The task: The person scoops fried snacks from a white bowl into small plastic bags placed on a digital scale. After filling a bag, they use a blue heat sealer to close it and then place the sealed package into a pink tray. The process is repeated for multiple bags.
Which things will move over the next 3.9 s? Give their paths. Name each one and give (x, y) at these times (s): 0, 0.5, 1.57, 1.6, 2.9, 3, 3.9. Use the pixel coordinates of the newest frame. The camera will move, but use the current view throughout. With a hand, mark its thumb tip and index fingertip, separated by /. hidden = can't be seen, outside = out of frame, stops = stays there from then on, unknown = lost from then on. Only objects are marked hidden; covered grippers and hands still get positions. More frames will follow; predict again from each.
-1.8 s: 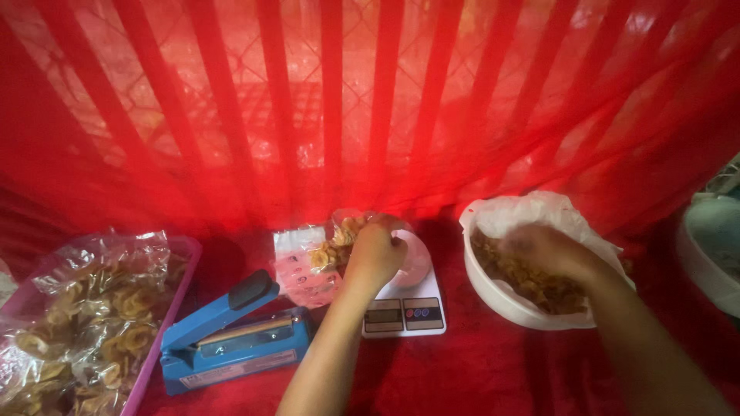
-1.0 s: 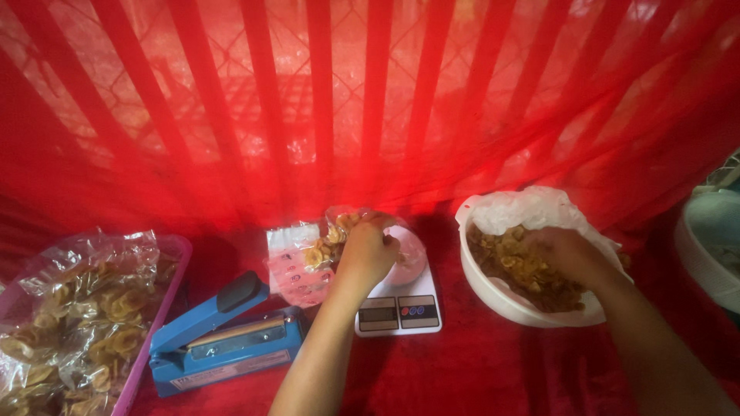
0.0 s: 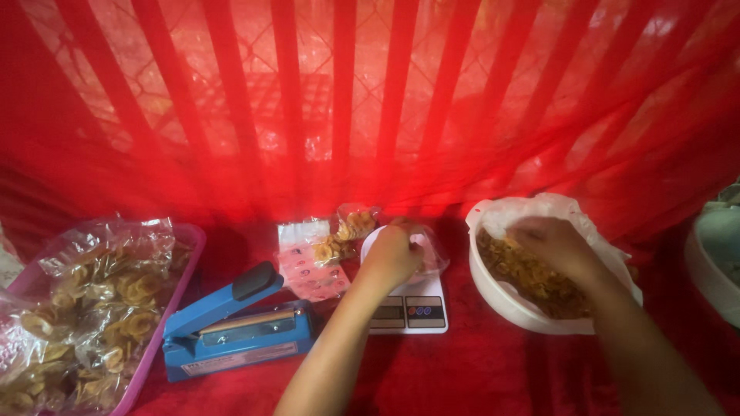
small clear plastic snack bag: (425, 253) (428, 250) (432, 251) (432, 251) (433, 251) (434, 253) (448, 262)
left hand: (413, 250)/(424, 235) (417, 250)/(428, 232) (422, 251)/(430, 229) (420, 247)/(428, 226) (422, 252)/(430, 230) (421, 252)/(432, 230) (450, 264)/(450, 250)
right hand: (515, 235)/(511, 233) (482, 217)/(482, 211) (471, 231)/(469, 230) (477, 233)/(476, 235) (516, 273)/(518, 271) (516, 265)/(515, 263) (458, 240)/(453, 225)

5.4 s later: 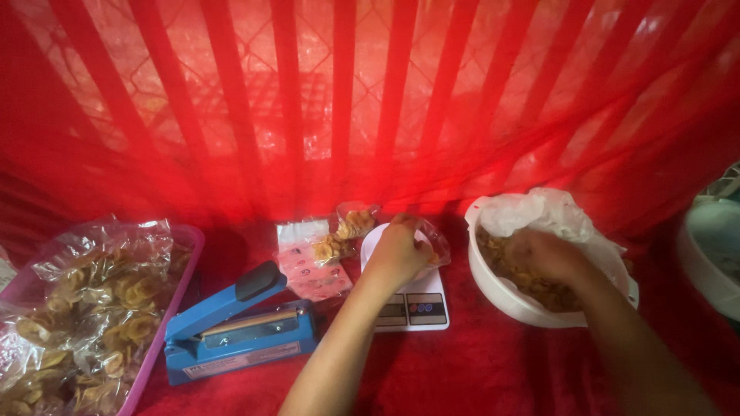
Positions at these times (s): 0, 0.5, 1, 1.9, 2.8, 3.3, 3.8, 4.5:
left hand: (430, 253)/(431, 236) (430, 251)/(436, 235) (421, 249)/(421, 234) (421, 251)/(422, 227) (439, 265)/(438, 243) (419, 245)/(416, 228) (420, 240)/(417, 225) (428, 244)/(425, 233)
right hand: (507, 256)/(516, 253) (493, 239)/(490, 232) (513, 260)/(511, 246) (526, 269)/(521, 261) (482, 235)/(476, 227) (542, 238)/(539, 235) (528, 266)/(522, 245) (532, 278)/(529, 269)

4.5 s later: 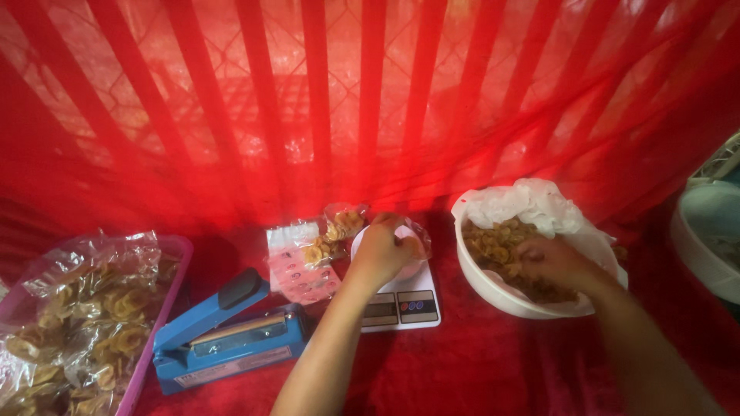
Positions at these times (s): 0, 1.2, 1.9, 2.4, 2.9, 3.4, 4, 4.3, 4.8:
small clear plastic snack bag: (413, 243) (404, 243) (404, 242) (408, 245) (402, 243) (391, 237) stops
left hand: (411, 241)/(408, 230) (397, 235)/(394, 218) (404, 249)/(394, 226) (402, 243)/(401, 223) (394, 233)/(398, 223) (375, 223)/(372, 223) (384, 255)/(387, 251) (382, 259)/(391, 257) (388, 264)/(394, 262)
right hand: (520, 268)/(517, 259) (415, 246)/(420, 245) (509, 270)/(514, 264) (486, 230)/(485, 225) (414, 237)/(411, 232) (405, 221)/(400, 214) (436, 240)/(433, 234) (492, 213)/(493, 206) (524, 227)/(508, 217)

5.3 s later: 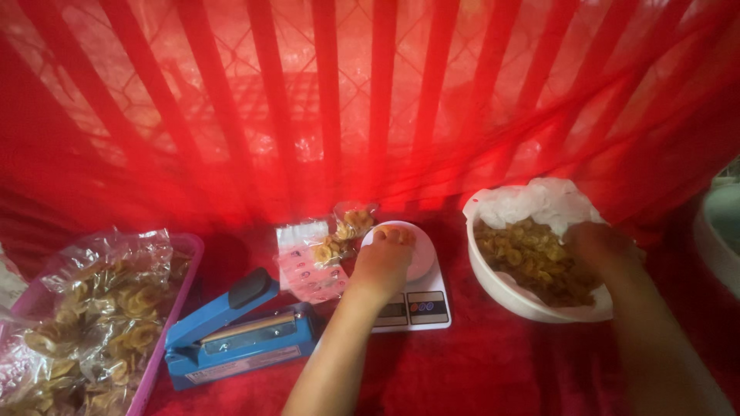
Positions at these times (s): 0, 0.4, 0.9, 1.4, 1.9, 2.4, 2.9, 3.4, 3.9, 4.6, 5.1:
left hand: (397, 263)/(405, 238) (399, 259)/(407, 238) (393, 249)/(398, 243) (386, 250)/(390, 247) (381, 257)/(402, 254) (401, 269)/(408, 265) (394, 260)/(406, 241) (381, 256)/(394, 249) (387, 259)/(397, 254) (397, 262)/(403, 235) (380, 258)/(379, 259)
right hand: (571, 245)/(571, 245) (556, 247)/(560, 245) (421, 268)/(426, 269) (412, 262)/(408, 248) (547, 253)/(535, 237) (582, 271)/(579, 275) (551, 270)/(554, 265) (454, 287)/(448, 284) (439, 257)/(438, 251) (436, 284)/(413, 265) (425, 268)/(422, 262)

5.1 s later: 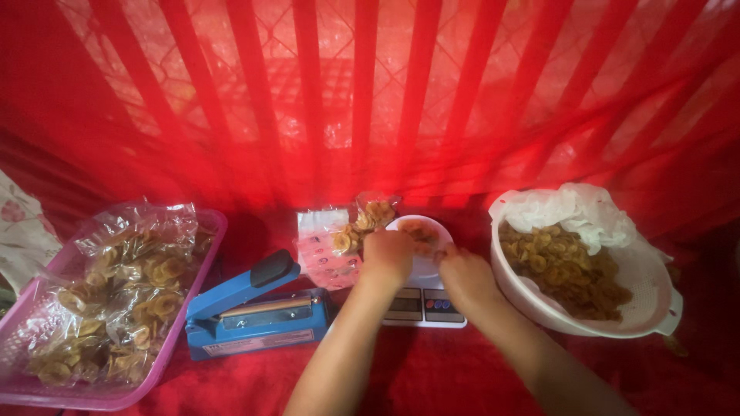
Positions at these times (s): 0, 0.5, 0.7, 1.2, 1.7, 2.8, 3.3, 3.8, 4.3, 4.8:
small clear plastic snack bag: (422, 240) (416, 242) (433, 252) (440, 257) (449, 239) (457, 219) (454, 219) (448, 210) (449, 217) (457, 217)
left hand: (402, 252)/(401, 253) (400, 241)/(391, 239) (397, 245)/(395, 246) (403, 240)/(403, 244) (431, 233)/(432, 228) (449, 239)/(443, 225) (428, 199)/(439, 202) (421, 193)/(428, 200) (421, 191)/(432, 200) (431, 200)/(435, 197)
right hand: (447, 266)/(445, 260) (457, 249)/(455, 246) (454, 248)/(456, 243) (467, 259)/(466, 261) (480, 232)/(473, 221) (477, 200)/(469, 198) (493, 197)/(480, 196) (483, 202)/(472, 197) (480, 200)/(471, 193) (493, 200)/(484, 196)

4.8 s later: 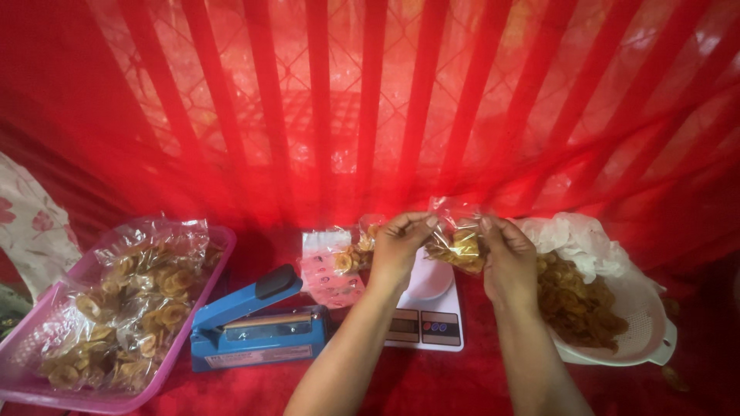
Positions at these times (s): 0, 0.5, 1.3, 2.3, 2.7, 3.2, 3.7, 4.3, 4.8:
small clear plastic snack bag: (456, 237) (457, 236) (444, 239) (440, 235) (439, 240) (397, 246) (376, 278) (337, 278) hidden
left hand: (431, 220)/(435, 218) (430, 218)/(433, 212) (426, 218)/(425, 217) (415, 209)/(414, 210) (415, 221)/(413, 217) (350, 262)/(335, 242) (341, 264)/(347, 260) (311, 347)/(302, 322) (249, 373)/(250, 348)
right hand: (490, 221)/(481, 217) (493, 218)/(485, 214) (479, 220)/(467, 220) (486, 218)/(473, 212) (469, 228)/(464, 221) (407, 222)/(398, 222) (398, 251)/(385, 249) (333, 266)/(322, 261) (281, 353)/(260, 352)

